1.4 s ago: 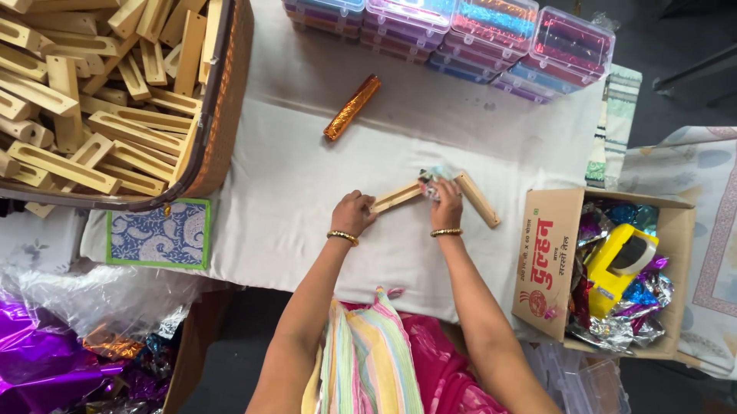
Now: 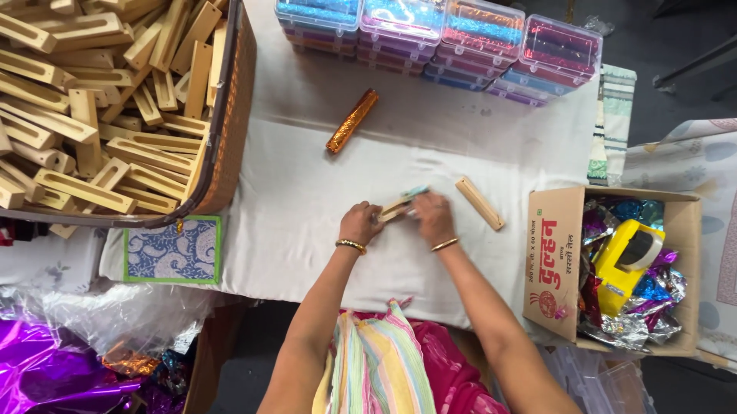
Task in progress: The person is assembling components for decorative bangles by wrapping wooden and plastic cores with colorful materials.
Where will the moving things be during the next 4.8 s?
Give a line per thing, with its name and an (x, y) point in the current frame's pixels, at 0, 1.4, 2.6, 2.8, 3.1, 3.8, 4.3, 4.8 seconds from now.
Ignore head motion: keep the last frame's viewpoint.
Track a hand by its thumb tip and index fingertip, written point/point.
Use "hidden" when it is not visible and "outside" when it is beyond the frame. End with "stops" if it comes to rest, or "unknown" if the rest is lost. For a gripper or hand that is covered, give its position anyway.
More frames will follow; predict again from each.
light blue patterned cloth: (416, 198) (411, 198) (403, 208) (444, 203) (490, 216) (501, 225) stops
grooved wooden core half: (395, 209) (406, 188) (419, 209) (412, 210) (412, 205) (415, 206) (404, 210) (409, 210)
grooved wooden core half: (479, 204) (479, 204) (479, 204) (479, 204) (479, 204) (474, 183) (404, 202) (412, 202)
left hand: (383, 223)/(380, 211) (387, 218)/(392, 210) (382, 213)/(392, 203) (389, 218)/(393, 203) (385, 216)/(390, 201) (388, 217)/(392, 198) (388, 216)/(393, 189) (383, 209)/(393, 198)
right hand: (420, 211)/(415, 202) (410, 216)/(411, 194) (396, 219)/(397, 211) (442, 214)/(437, 206) (478, 232)/(490, 213) (478, 194)/(482, 177) (416, 206)/(408, 192) (435, 208)/(425, 191)

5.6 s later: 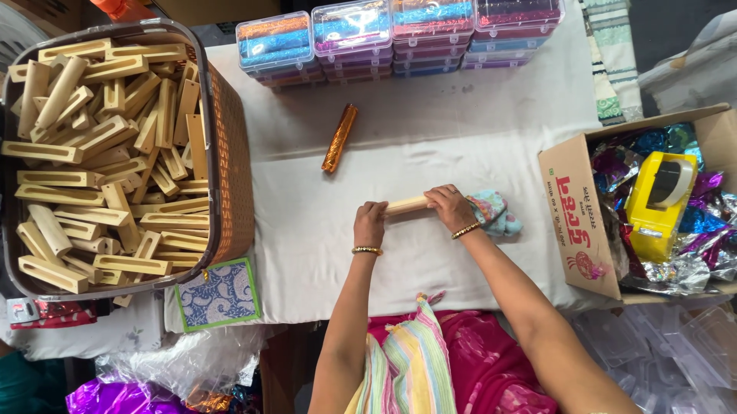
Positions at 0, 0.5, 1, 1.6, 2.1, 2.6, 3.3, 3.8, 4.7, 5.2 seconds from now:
grooved wooden core half: (408, 210) (408, 209) (410, 204) (409, 201) (414, 173) (413, 166) stops
grooved wooden core half: (408, 204) (408, 202) (410, 199) (409, 196) (415, 168) (414, 160) (413, 152) stops
left hand: (383, 214)/(386, 203) (383, 209)/(386, 200) (384, 203)/(385, 198) (387, 209)/(392, 195) (389, 181)/(398, 170) (390, 175)/(397, 161) (382, 222)/(384, 194) (321, 256)/(318, 234) (240, 213)/(226, 185) (223, 174)/(211, 158)
right hand: (427, 203)/(426, 192) (430, 203)/(427, 191) (434, 196)/(430, 186) (430, 199)/(423, 185) (439, 174)/(430, 161) (438, 167)/(430, 152) (439, 180)/(434, 163) (416, 227)/(406, 207) (421, 247)/(416, 207) (421, 250)/(415, 208)

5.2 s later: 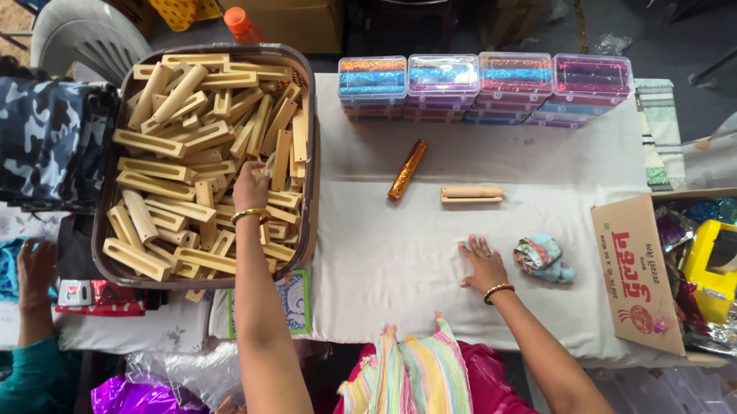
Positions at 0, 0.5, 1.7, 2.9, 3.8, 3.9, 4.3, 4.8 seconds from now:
light blue patterned cloth: (541, 258) (541, 258) (541, 258) (450, 252) (479, 256) (466, 256) (482, 259) (479, 256)
grooved wooden core half: hidden hidden (433, 267) (461, 258) (454, 259) (451, 259) (455, 261) (457, 261)
grooved wooden core half: hidden hidden (458, 244) (467, 233) stops
left hand: (291, 186)/(281, 170) (300, 158)/(276, 143) (417, 255)/(408, 244) (426, 260)/(429, 248) (436, 266)/(430, 252) (434, 265)/(431, 252) (436, 266)/(430, 254) (440, 269)/(433, 257)
right hand: (462, 285)/(460, 244) (461, 286)/(459, 244) (467, 249)/(467, 241) (442, 266)/(433, 250) (479, 265)/(473, 248) (459, 264)/(455, 248) (486, 267)/(479, 248) (483, 267)/(475, 249)

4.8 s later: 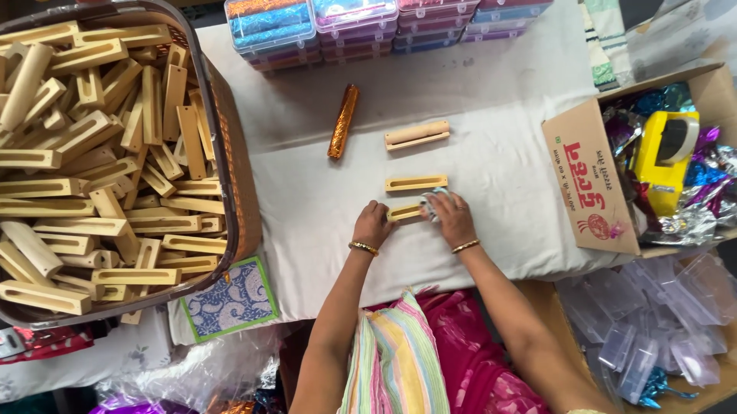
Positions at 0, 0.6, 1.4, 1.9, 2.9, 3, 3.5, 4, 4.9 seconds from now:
light blue patterned cloth: (432, 204) (404, 209) (443, 197) (393, 212) (424, 199) (413, 198) (412, 201) (437, 204) (423, 210)
grooved wooden core half: (411, 212) (415, 205) (414, 206) (408, 206) (409, 202) (407, 203) (394, 207) (408, 209) (406, 212)
left hand: (396, 222)/(386, 211) (388, 214)/(383, 214) (393, 212)/(390, 211) (388, 219)/(385, 202) (403, 210)/(405, 196) (409, 205)/(410, 192) (386, 215)/(384, 202) (379, 220)/(392, 205) (390, 224)/(387, 210)
right hand: (438, 212)/(428, 195) (414, 213)/(399, 198) (453, 205)/(441, 191) (400, 216)/(389, 201) (428, 206)/(422, 188) (418, 203)/(412, 186) (415, 205)/(410, 193) (449, 208)/(437, 193) (417, 218)/(415, 209)

